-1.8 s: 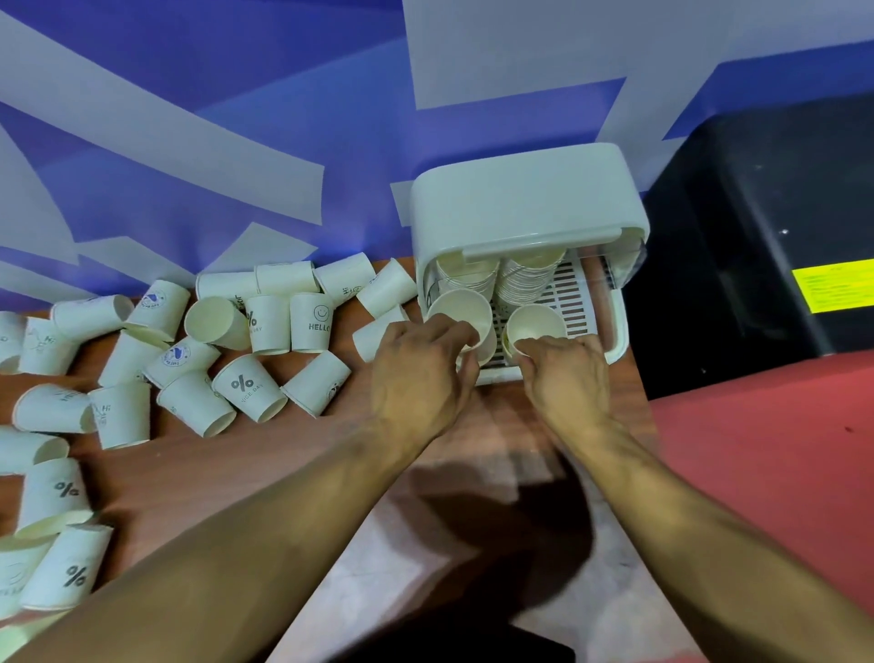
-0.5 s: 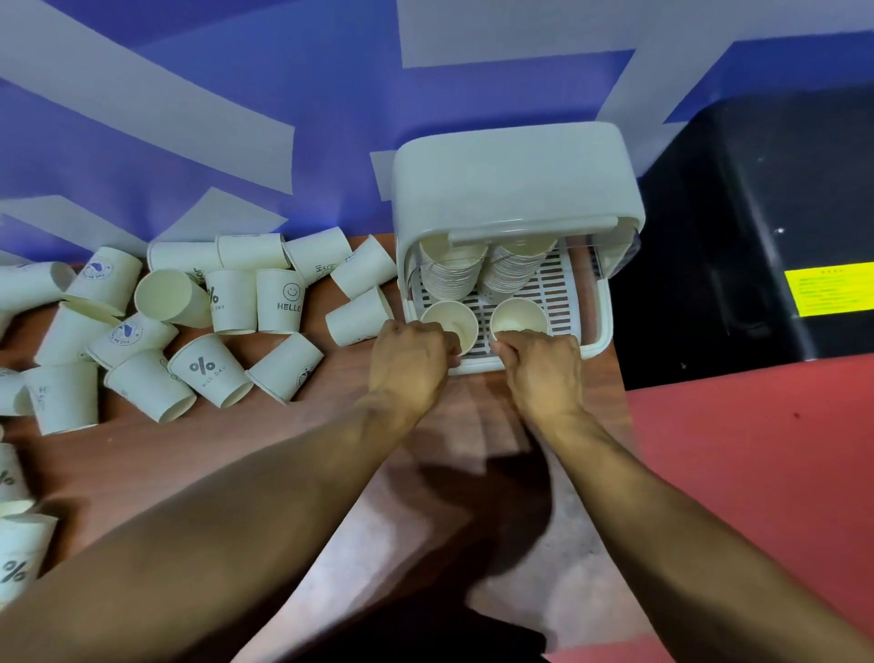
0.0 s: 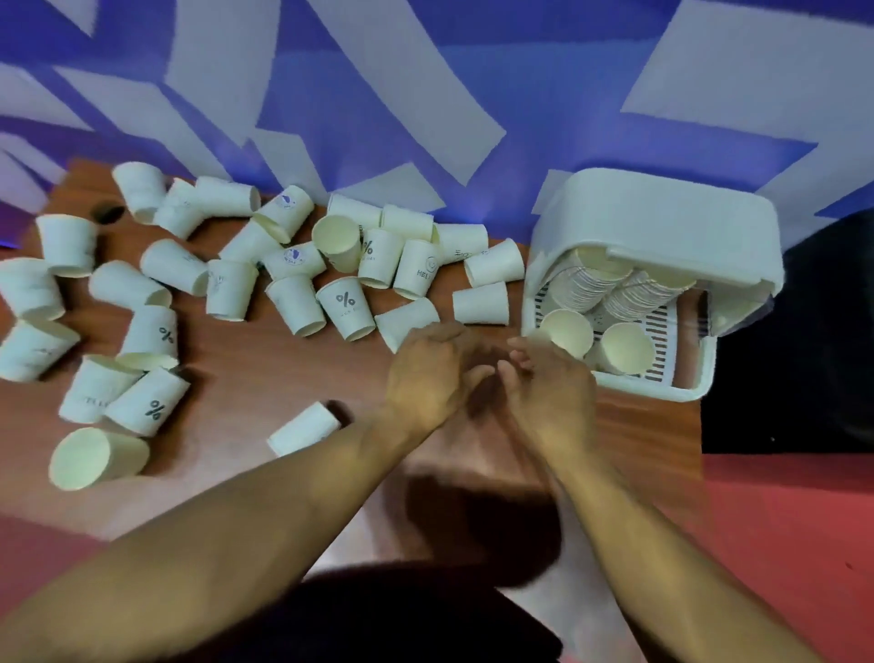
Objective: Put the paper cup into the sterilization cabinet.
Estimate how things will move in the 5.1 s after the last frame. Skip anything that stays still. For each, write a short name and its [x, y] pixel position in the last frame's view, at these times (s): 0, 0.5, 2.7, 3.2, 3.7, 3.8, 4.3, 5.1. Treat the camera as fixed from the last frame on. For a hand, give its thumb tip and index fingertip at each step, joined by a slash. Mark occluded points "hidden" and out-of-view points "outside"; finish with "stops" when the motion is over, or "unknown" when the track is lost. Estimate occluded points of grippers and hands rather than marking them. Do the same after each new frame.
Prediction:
white paper cup: [96, 458] [96, 458] [403, 377] [580, 349] [586, 307] [583, 303] [578, 298] [580, 326]
paper cup with percent sign: [148, 402] [148, 402] [498, 390] [677, 382] [668, 331] [655, 333] [626, 340] [630, 337]
left hand: [489, 364]/[487, 347] [197, 458]/[185, 446] [407, 401]/[410, 395] [574, 377]/[571, 369] [578, 341]/[577, 334] [574, 339]/[574, 331] [567, 332]/[565, 326] [574, 355]/[564, 359]
right hand: [505, 366]/[509, 345] [274, 446]/[270, 415] [490, 407]/[495, 397] [656, 395]/[657, 387] [637, 348]/[641, 341] [626, 352]/[628, 344] [588, 349]/[587, 359] [585, 347]/[585, 359]

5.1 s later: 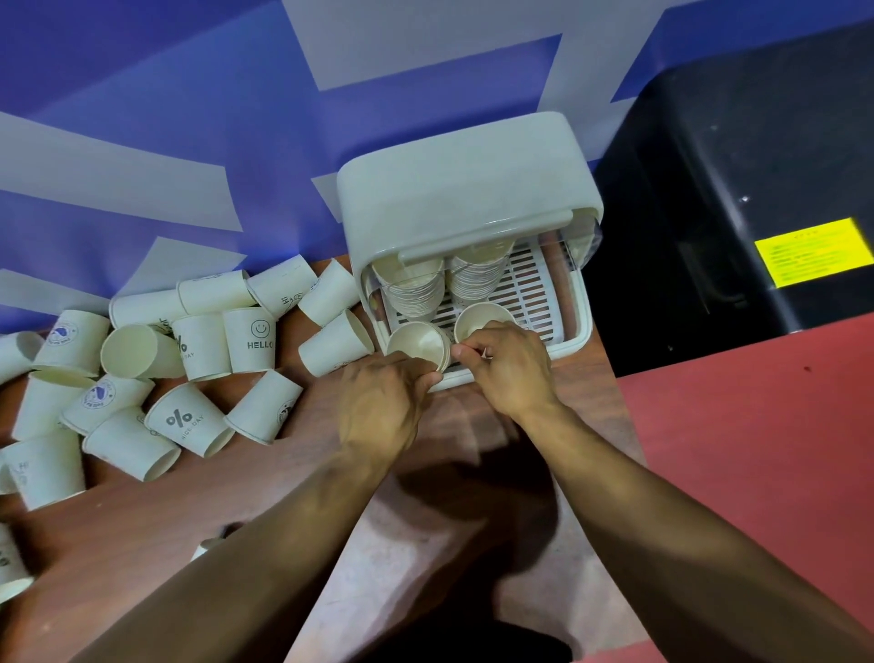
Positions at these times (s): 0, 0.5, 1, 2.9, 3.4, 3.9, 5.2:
paper cup with black lettering: hidden hidden hidden outside hidden hidden [340, 385]
paper cup with HELLO smiley: hidden hidden hidden outside outside outside [488, 354]
left hand: [438, 369]/[433, 374] [439, 362]/[437, 360] [438, 373]/[433, 359] outside unknown
right hand: [452, 348]/[459, 360] [451, 348]/[456, 359] [467, 360]/[469, 339] outside outside outside [475, 423]/[482, 420]

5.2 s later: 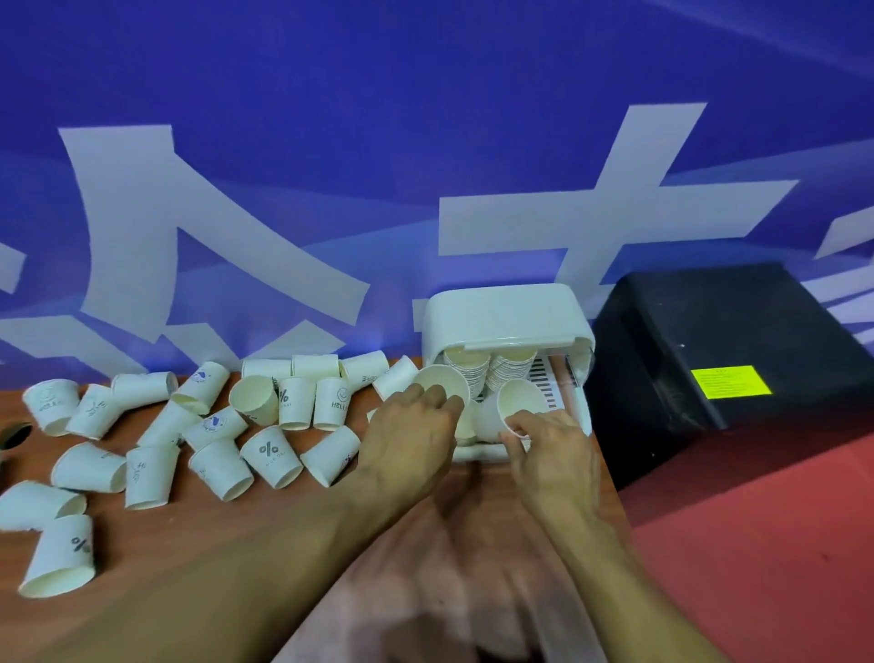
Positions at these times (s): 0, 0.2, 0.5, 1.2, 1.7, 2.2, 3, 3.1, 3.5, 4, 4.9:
paper cup with black lettering: [440, 388] [436, 384] [441, 383] [446, 396] [458, 403] [465, 415] stops
paper cup with HELLO smiley: [516, 407] [528, 397] [523, 389] [520, 415] [512, 411] stops
left hand: [441, 437]/[443, 426] [438, 433]/[440, 424] [445, 419]/[449, 413] [455, 426]/[457, 418] [462, 427]/[467, 424] [470, 423]/[470, 428] [402, 434]/[406, 415] [378, 443]/[382, 427] [224, 504]/[226, 476] [89, 527]/[101, 496] outside
right hand: [506, 445]/[511, 439] [521, 429]/[525, 423] [520, 417]/[522, 413] [504, 426]/[506, 435] [496, 419]/[496, 431] [497, 418]/[496, 431] [461, 432]/[462, 417] [419, 444]/[418, 428] [230, 504]/[228, 475] [112, 548]/[116, 521] outside

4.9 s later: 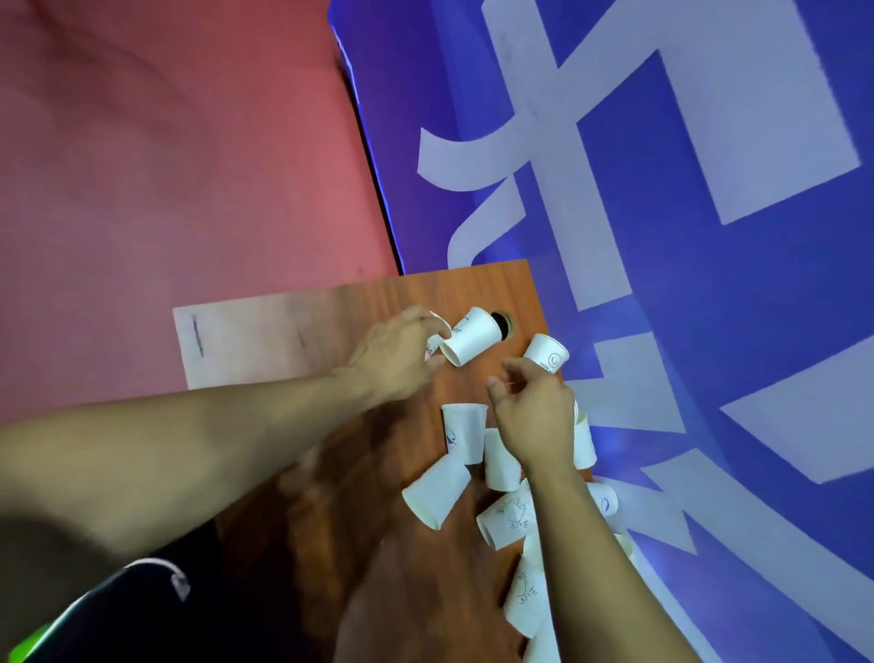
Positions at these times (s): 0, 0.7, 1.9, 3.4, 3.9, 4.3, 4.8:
paper cup with HELLO smiley: [436, 334] [422, 352] outside outside outside outside outside
white printed paper cup: [471, 336] [461, 344] outside outside outside outside outside
left hand: [440, 358]/[449, 338] [427, 351]/[430, 321] outside outside outside outside outside
right hand: [494, 377]/[502, 361] [464, 350]/[488, 322] outside outside outside outside outside

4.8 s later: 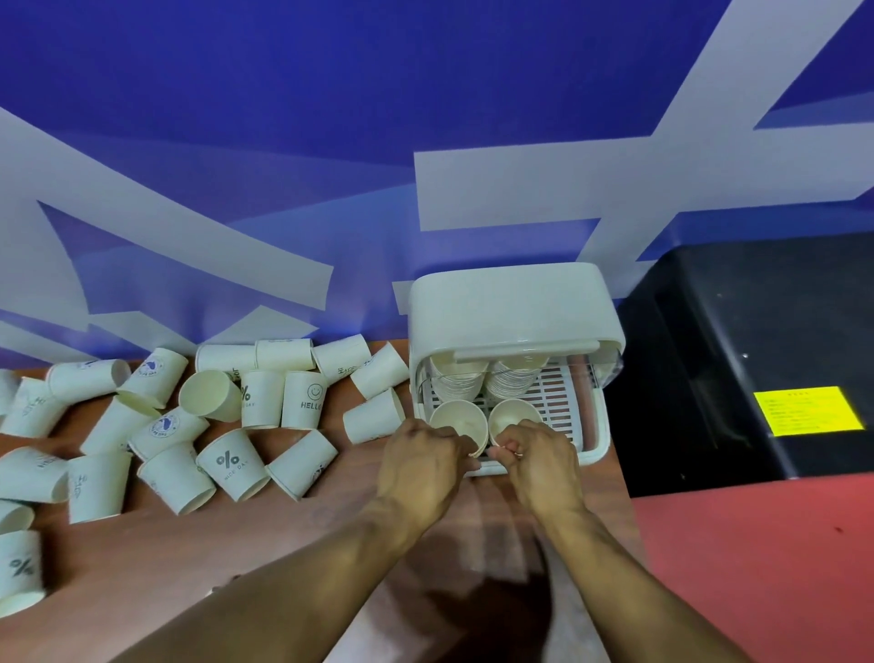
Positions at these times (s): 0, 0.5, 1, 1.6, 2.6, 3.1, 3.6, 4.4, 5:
paper cup with percent sign: [19, 571] [19, 571] [19, 571] [19, 571] [19, 571] outside outside outside [287, 465]
paper cup with blue logo: [14, 517] [14, 517] [14, 517] [14, 517] [14, 517] outside outside outside [416, 444]
left hand: [474, 462]/[462, 465] [471, 441]/[462, 452] [368, 508]/[362, 472] outside/[127, 647] outside outside outside outside [304, 502]/[297, 499]
right hand: [491, 450]/[501, 454] [488, 450]/[499, 451] [450, 490]/[464, 457] [192, 657]/[195, 611] outside outside outside outside [428, 500]/[425, 492]

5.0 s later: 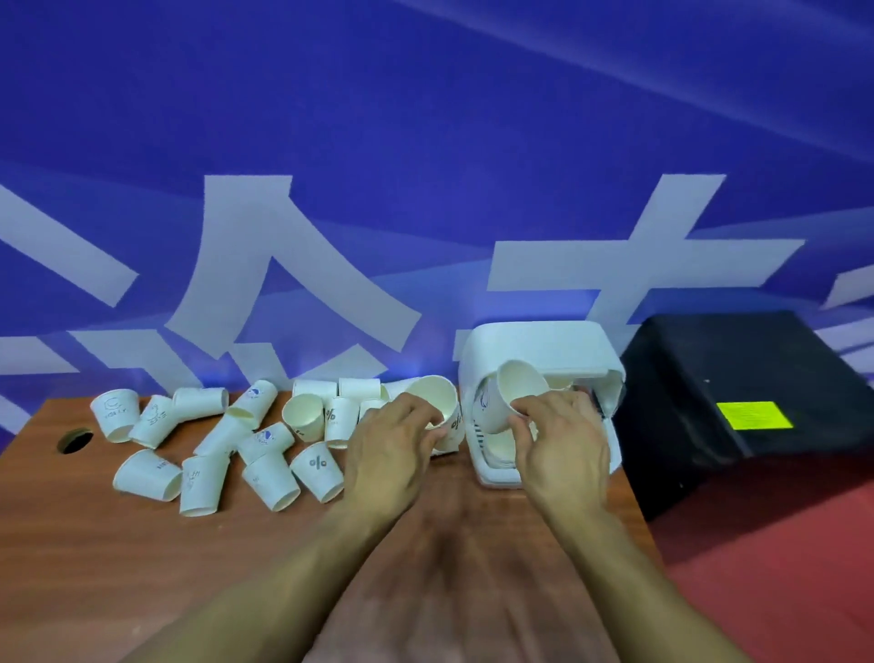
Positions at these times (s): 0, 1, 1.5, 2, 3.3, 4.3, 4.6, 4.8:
paper cup with percent sign: [430, 403] [502, 420] [507, 418] [508, 434] stops
paper cup with blue logo: [508, 394] [557, 429] [551, 435] stops
white paper cup with small print: [148, 476] [148, 476] [148, 476] [148, 476] [148, 476] [154, 476] [168, 478] [171, 480]
paper cup with rabbit drawing: [203, 484] [203, 484] [203, 484] [203, 484] [203, 484] [198, 487] [202, 504] [205, 485]
left hand: [438, 429]/[435, 425] [513, 445]/[513, 441] [515, 435]/[514, 436] [520, 452]/[512, 457] [235, 488]/[230, 479] [116, 473]/[110, 462] [126, 475]/[119, 464] [125, 475]/[126, 471]
right hand: [518, 424]/[519, 413] [553, 458]/[556, 458] [542, 453]/[542, 458] [536, 448]/[536, 457] [330, 471]/[330, 445] [159, 495]/[173, 446] [174, 498]/[178, 462] [181, 468]/[180, 465]

